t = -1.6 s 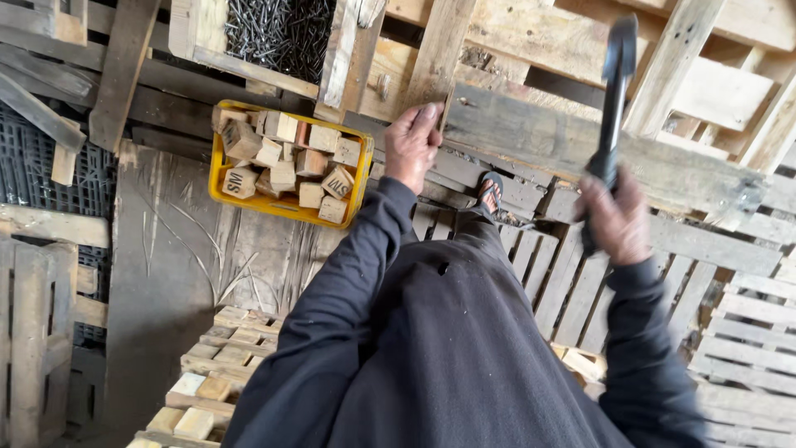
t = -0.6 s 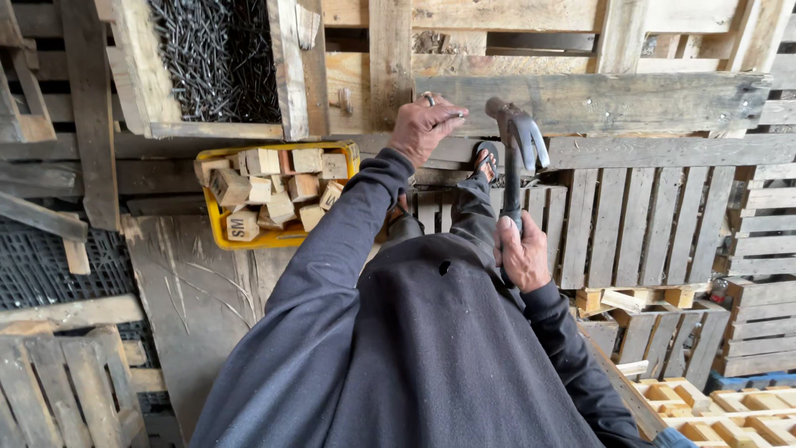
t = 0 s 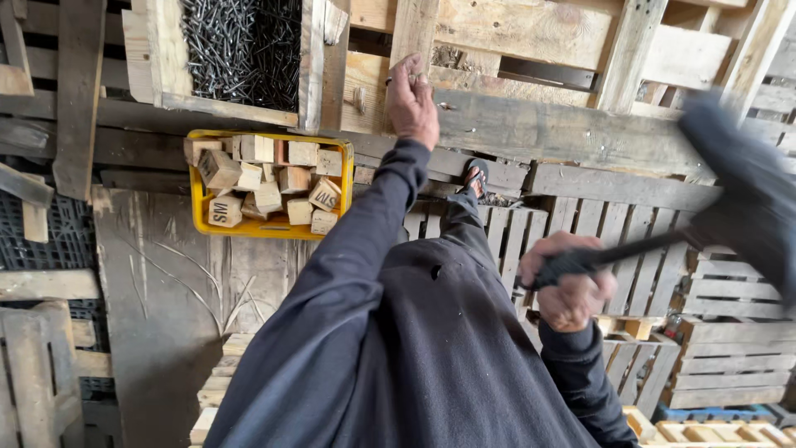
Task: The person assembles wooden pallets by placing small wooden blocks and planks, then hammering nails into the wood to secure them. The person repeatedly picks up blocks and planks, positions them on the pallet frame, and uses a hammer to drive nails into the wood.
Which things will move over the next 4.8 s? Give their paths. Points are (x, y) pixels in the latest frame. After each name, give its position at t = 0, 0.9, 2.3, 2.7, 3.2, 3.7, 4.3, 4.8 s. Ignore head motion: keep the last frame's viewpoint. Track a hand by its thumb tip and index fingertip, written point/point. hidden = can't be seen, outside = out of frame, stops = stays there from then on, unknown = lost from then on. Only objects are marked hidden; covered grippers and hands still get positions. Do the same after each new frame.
black-handled claw hammer: (659, 240) (641, 159) (497, 171) (492, 176) (496, 169) (514, 166) (502, 156) (511, 153)
small bunch of steel nails: hidden hidden hidden (237, 41) (415, 133) (441, 96) (448, 101) hidden
left hand: (427, 68)/(419, 57) (408, 80)/(408, 88) (276, 47)/(277, 35) (229, 28)/(222, 23) (413, 141)/(414, 132) (449, 95)/(446, 96) (452, 102)/(452, 92) (408, 79)/(406, 79)
right hand: (563, 270)/(551, 254) (588, 210)/(576, 216) (509, 206)/(517, 208) (502, 210)/(510, 214) (498, 200)/(504, 191) (512, 198)/(512, 207) (515, 190)/(515, 200) (527, 182)/(525, 193)

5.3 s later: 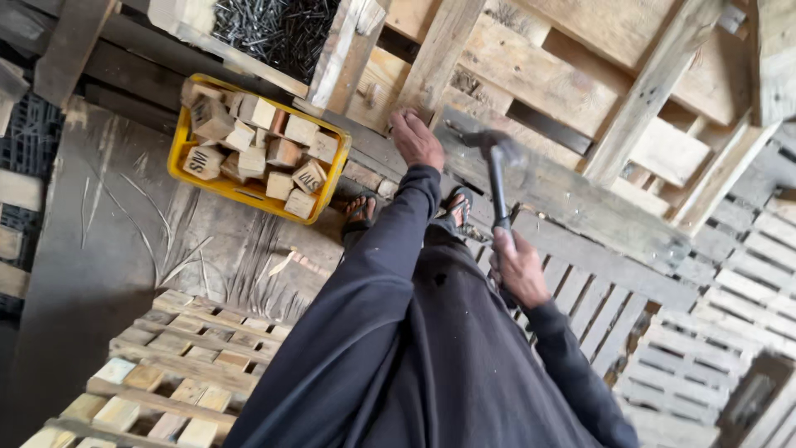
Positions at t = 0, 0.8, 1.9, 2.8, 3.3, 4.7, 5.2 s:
black-handled claw hammer: (498, 197) (490, 191) outside hidden hidden hidden hidden
grey plank with three blocks: (566, 195) (566, 195) (517, 157) (276, 294) (85, 402) outside (152, 392)
left hand: (408, 108)/(408, 106) (412, 113)/(415, 112) (392, 85)/(395, 83) (339, 241)/(339, 239) (223, 390)/(232, 360) outside outside
right hand: (507, 226)/(501, 236) (494, 219)/(492, 232) (534, 127)/(530, 119) (210, 229)/(191, 194) outside (113, 387)/(121, 384) (72, 372)/(94, 374)

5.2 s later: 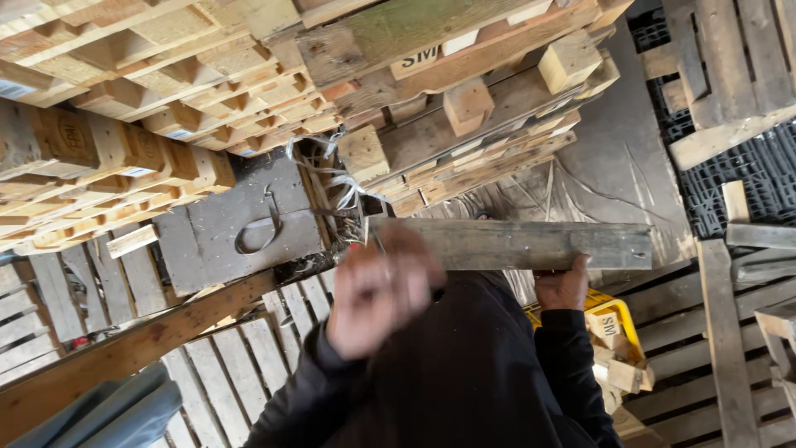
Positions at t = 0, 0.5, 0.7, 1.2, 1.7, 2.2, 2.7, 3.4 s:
grey plank with three blocks: (510, 244) (498, 228) (488, 232) (487, 255) (517, 180) (477, 16) (480, 16) (515, 4)
left hand: (415, 296)/(424, 284) outside (471, 317)/(495, 266) (352, 253)/(354, 238) (345, 219)/(335, 193) (348, 71)/(312, 49) (362, 69)/(347, 63) (423, 52)/(355, 16)
right hand: (590, 251)/(566, 235) (587, 208)/(559, 200) (572, 215)/(548, 205) (576, 241)/(550, 222) (597, 133)/(565, 125) outside outside (632, 41)/(624, 30)

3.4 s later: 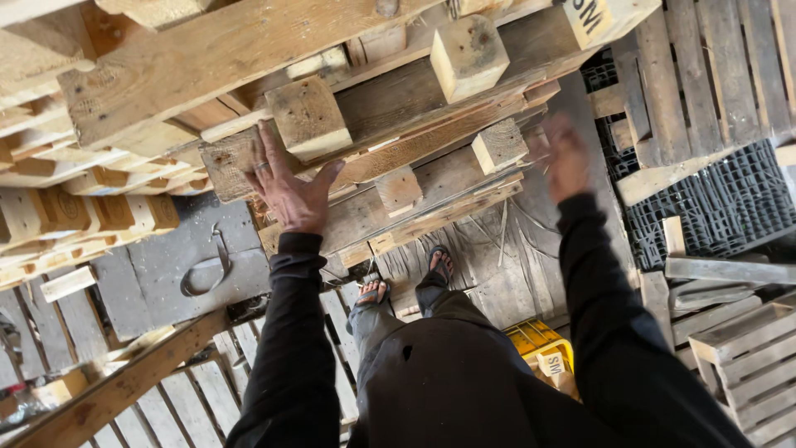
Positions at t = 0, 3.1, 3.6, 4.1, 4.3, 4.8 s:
wooden block stamped SM: hidden (461, 439) (461, 439) (452, 422) (450, 418) (443, 414)
right hand: (557, 135)/(551, 121) outside outside (467, 426)/(456, 424) (466, 422)/(457, 416) (462, 418)/(452, 418)

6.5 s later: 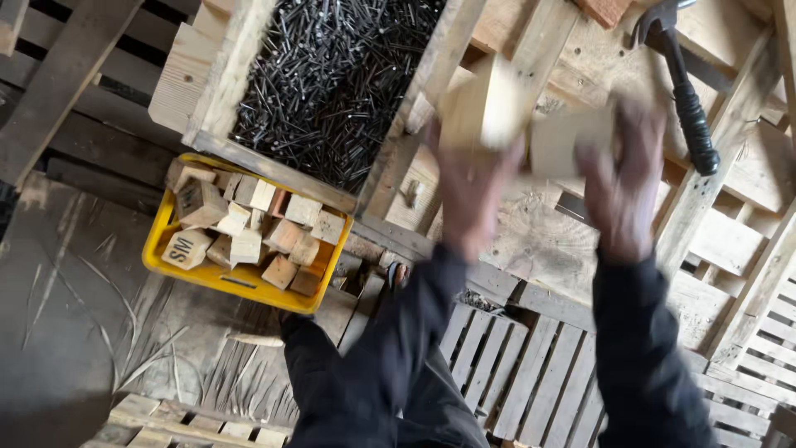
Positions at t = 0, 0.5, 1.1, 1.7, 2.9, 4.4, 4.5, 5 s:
wooden block stamped SM: (570, 143) (606, 71) (606, 71) (606, 71) (606, 71) hidden hidden hidden
pale yellowish wooden block: (485, 106) (496, 57) (496, 57) (496, 57) (496, 57) (496, 57) (496, 57) hidden
wooden block stamped SM: (187, 249) (187, 249) (187, 249) (185, 246) (558, 123) (593, 19) (593, 19) hidden
large brown stamped wooden block: (200, 204) (200, 204) (200, 204) (198, 211) (630, 149) (611, 82) (611, 82) hidden
right hand: (580, 145)/(604, 99) (478, 232)/(466, 223) (333, 281)/(336, 276) (220, 226)/(201, 195) (632, 165)/(666, 152) (378, 351)/(374, 343) (357, 402)/(354, 369) (304, 291)/(304, 277)

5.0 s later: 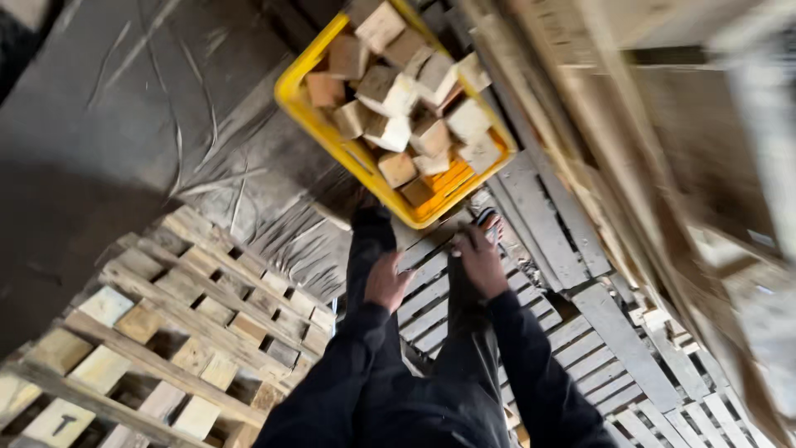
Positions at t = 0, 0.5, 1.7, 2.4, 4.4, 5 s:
whitish rough wooden block: (389, 131) (394, 140) (372, 154) (387, 159) hidden hidden
tan wooden block: (397, 168) (397, 168) (393, 202) (425, 185) hidden hidden
greyish-beige wooden block: (468, 121) (467, 128) (471, 131) (463, 125) outside hidden
left hand: (421, 264)/(406, 240) (408, 127)/(341, 111) (385, 176)/(357, 158) (407, 158)/(360, 163) outside outside
right hand: (455, 234)/(456, 216) (451, 164)/(488, 116) (463, 152)/(495, 126) (454, 143)/(481, 119) outside outside

